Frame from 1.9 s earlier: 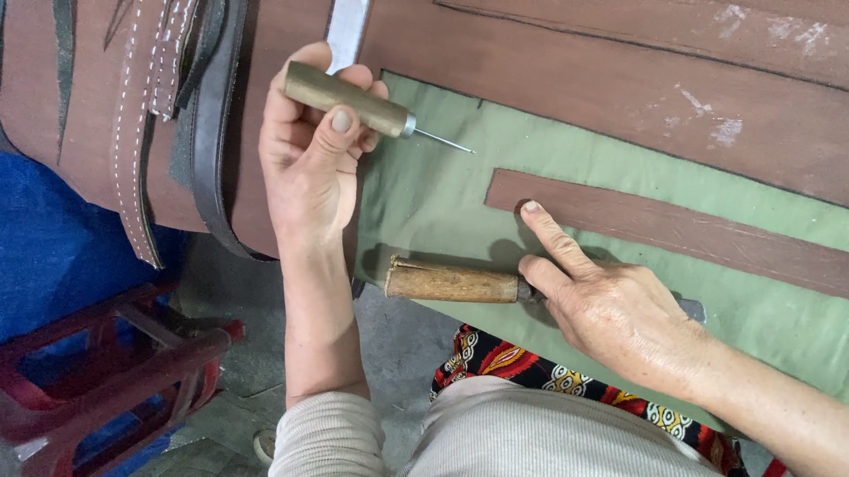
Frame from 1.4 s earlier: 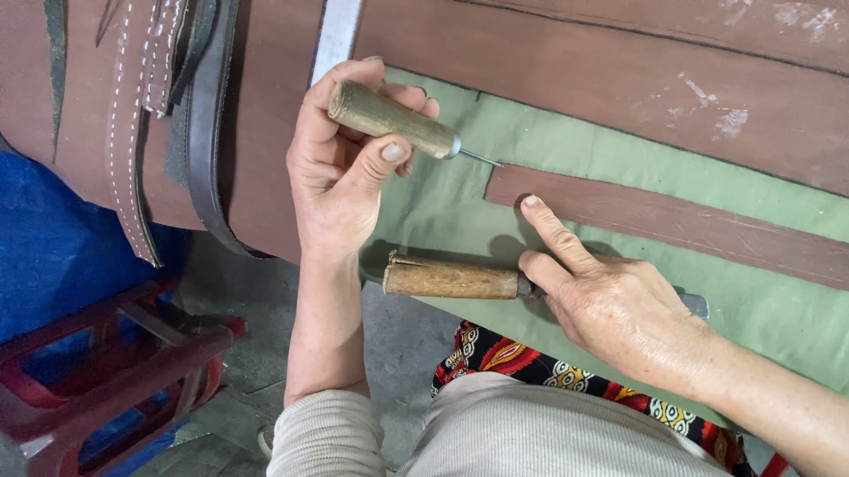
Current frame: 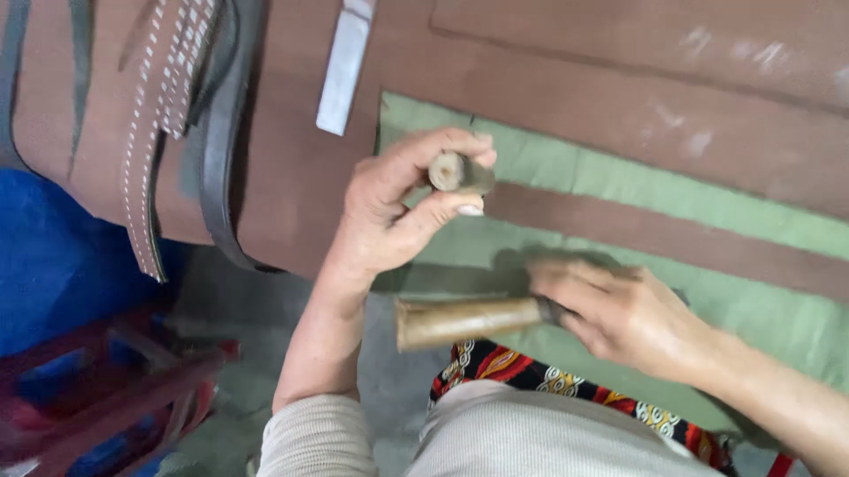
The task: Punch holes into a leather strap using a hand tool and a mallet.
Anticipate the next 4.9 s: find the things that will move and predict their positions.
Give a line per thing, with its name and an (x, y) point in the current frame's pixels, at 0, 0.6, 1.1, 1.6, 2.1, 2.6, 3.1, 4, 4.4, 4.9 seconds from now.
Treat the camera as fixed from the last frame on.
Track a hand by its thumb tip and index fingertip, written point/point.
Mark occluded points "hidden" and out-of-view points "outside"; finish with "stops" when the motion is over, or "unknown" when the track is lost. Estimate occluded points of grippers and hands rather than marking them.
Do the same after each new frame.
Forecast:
awl with pale wooden handle: (463, 175) (461, 170) (460, 166) (458, 168) (443, 149) (426, 146) (406, 134) (416, 139) (421, 142) (428, 147)
knife with thick wooden handle (mallet): (517, 314) (518, 155) (570, 140) (522, 290) (518, 287) (519, 289) stops
left hand: (481, 199)/(476, 146) (476, 190)/(469, 198) (483, 193)/(462, 190) (483, 193)/(472, 149) (463, 171)/(447, 118) (448, 165)/(422, 119) (397, 140)/(379, 98) (409, 151)/(389, 86) (417, 156)/(397, 91) (428, 162)/(411, 98)
right hand: (549, 308)/(530, 286) (599, 229)/(559, 139) (655, 219)/(638, 117) (574, 301)/(550, 283) (576, 302)/(556, 284) (573, 303)/(555, 285) (573, 308)/(555, 284) stops

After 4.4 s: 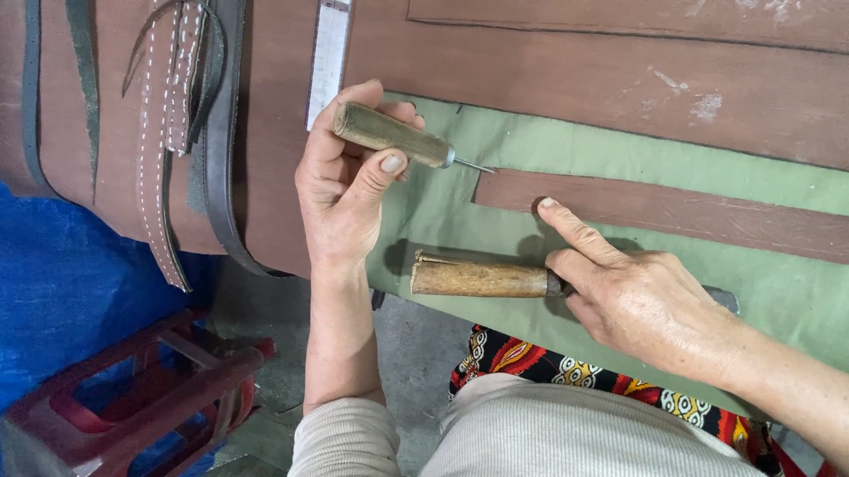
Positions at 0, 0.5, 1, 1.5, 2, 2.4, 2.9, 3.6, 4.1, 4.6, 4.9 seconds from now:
awl with pale wooden handle: (402, 139) (408, 144) (453, 165) (452, 154) (450, 144) (444, 136) (412, 102) (386, 107) (398, 110) stops
knife with thick wooden handle (mallet): (528, 282) (528, 282) (546, 304) (513, 171) (559, 223) (525, 270) stops
left hand: (398, 154)/(374, 91) (407, 160)/(386, 97) (473, 189)/(466, 136) (469, 186)/(485, 176) (459, 145)/(482, 125) (462, 156)/(455, 117) (443, 120)/(403, 86) (371, 106)/(355, 56) (387, 122)/(360, 51) (399, 125)/(369, 55) (401, 126)/(373, 58)
right hand: (585, 296)/(567, 275) (585, 296)/(566, 275) (576, 306)/(556, 283) (591, 224)/(544, 124) (613, 247)/(585, 160) (577, 284)/(525, 238) (574, 279)/(527, 232) (578, 275)/(530, 235) stops

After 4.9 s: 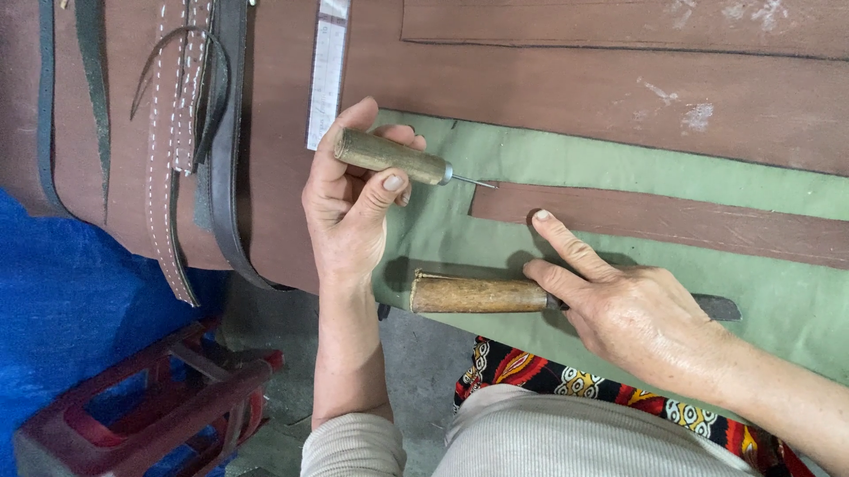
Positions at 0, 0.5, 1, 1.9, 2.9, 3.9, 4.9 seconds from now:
awl with pale wooden handle: (401, 159) (403, 161) (425, 174) (453, 179) (422, 152) (404, 147) (370, 143)
knife with thick wooden handle (mallet): (528, 297) (528, 298) (528, 297) (506, 160) (538, 270) (541, 274) (543, 276)
left hand: (399, 173)/(371, 108) (399, 174)/(371, 109) (447, 198)/(419, 136) (471, 200)/(454, 190) (459, 169)/(408, 137) (429, 165)/(381, 129) (357, 150)/(336, 111)
right hand: (583, 309)/(534, 270) (580, 309)/(533, 272) (584, 308)/(533, 272) (666, 277)/(623, 113) (592, 286)/(557, 260) (592, 287)/(563, 262) (595, 291)/(571, 268)

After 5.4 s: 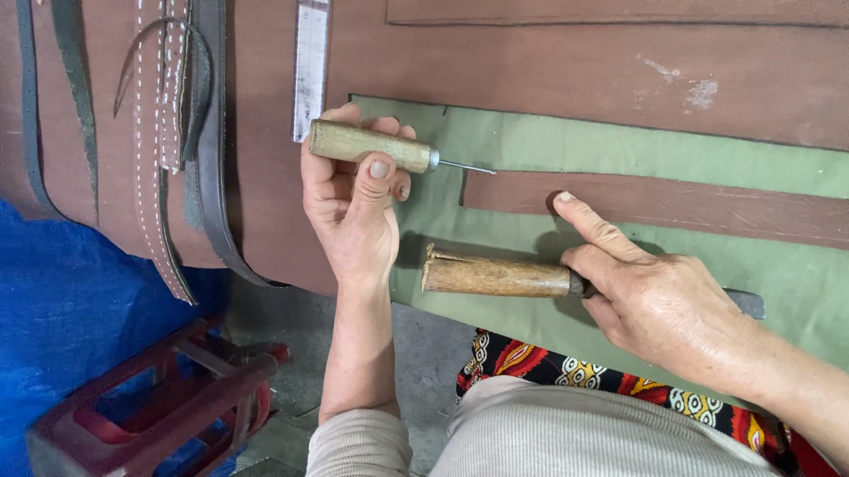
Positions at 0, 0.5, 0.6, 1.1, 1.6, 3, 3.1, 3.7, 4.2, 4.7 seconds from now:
awl with pale wooden handle: (386, 150) (390, 149) (392, 149) (395, 149) (398, 150) (433, 152) (427, 153) (390, 161) (366, 160) (356, 146)
knife with thick wooden handle (mallet): (550, 281) (551, 281) (551, 280) (553, 280) (554, 281) (450, 246) (519, 233) (569, 278) stops
left hand: (379, 160)/(354, 117) (387, 159)/(361, 117) (388, 159)/(365, 117) (394, 158)/(366, 113) (402, 157)/(372, 116) (441, 190)/(432, 136) (442, 193)/(446, 179) (442, 182)/(384, 154) (393, 175)/(354, 144) (341, 150)/(330, 114)
right hand: (602, 295)/(576, 269) (603, 294)/(580, 271) (604, 296)/(577, 269) (606, 294)/(580, 269) (607, 297)/(581, 271) (525, 298)/(454, 205) (536, 294)/(535, 156) (616, 301)/(577, 258) (617, 301)/(577, 263) (612, 303)/(579, 265)

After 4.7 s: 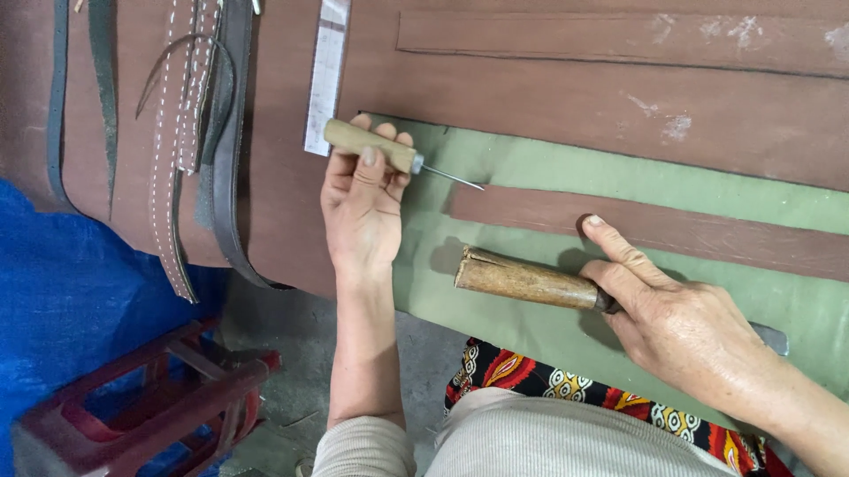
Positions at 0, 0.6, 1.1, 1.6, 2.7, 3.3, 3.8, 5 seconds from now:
awl with pale wooden handle: (386, 151) (380, 150) (381, 166) (377, 147) (385, 165) (381, 164) (387, 164) (398, 167)
knife with thick wooden handle (mallet): (577, 293) (574, 296) (500, 276) (486, 273) (497, 289) (499, 292) stops
left hand: (372, 153)/(364, 120) (367, 152)/(352, 117) (388, 174)/(359, 149) (368, 158)/(353, 108) (392, 181)/(372, 136) (391, 177)/(371, 137) (397, 181)/(377, 136) (414, 183)/(394, 139)
right hand: (624, 315)/(592, 276) (618, 319)/(591, 280) (548, 289)/(541, 273) (533, 288)/(532, 275) (559, 296)/(548, 294) (551, 296)/(550, 295) stops

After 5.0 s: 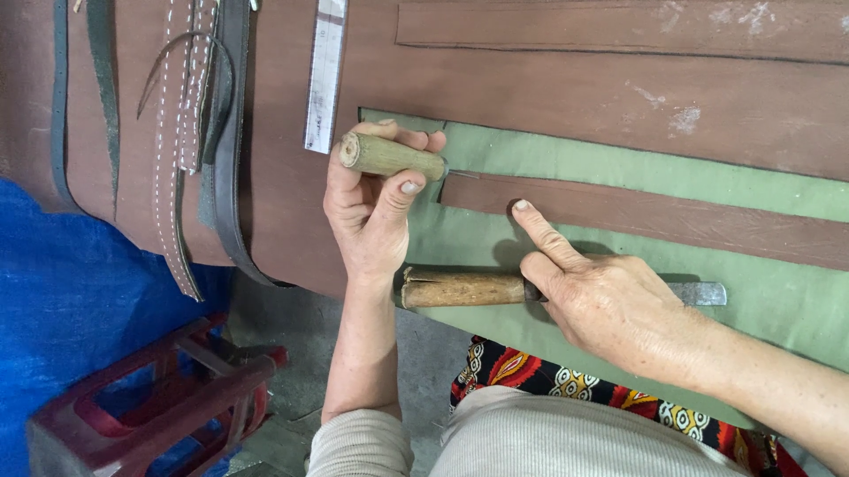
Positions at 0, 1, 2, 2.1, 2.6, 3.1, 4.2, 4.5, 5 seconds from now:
awl with pale wooden handle: (398, 159) (441, 161) (396, 150) (387, 145) (386, 136) (337, 129) (373, 148) stops
knife with thick wooden handle (mallet): (507, 289) (429, 146) (529, 284) stops
left hand: (414, 176)/(393, 131) (458, 173)/(444, 159) (427, 170)/(403, 143) (421, 169)/(393, 136) (405, 159)/(375, 92) (329, 129)/(316, 105) (380, 162)/(348, 108) stops
right hand: (558, 294)/(557, 288) (511, 208)/(425, 110) (564, 309)/(546, 281) (562, 307)/(544, 279) (568, 302)/(548, 275) (570, 305)/(552, 278) stops

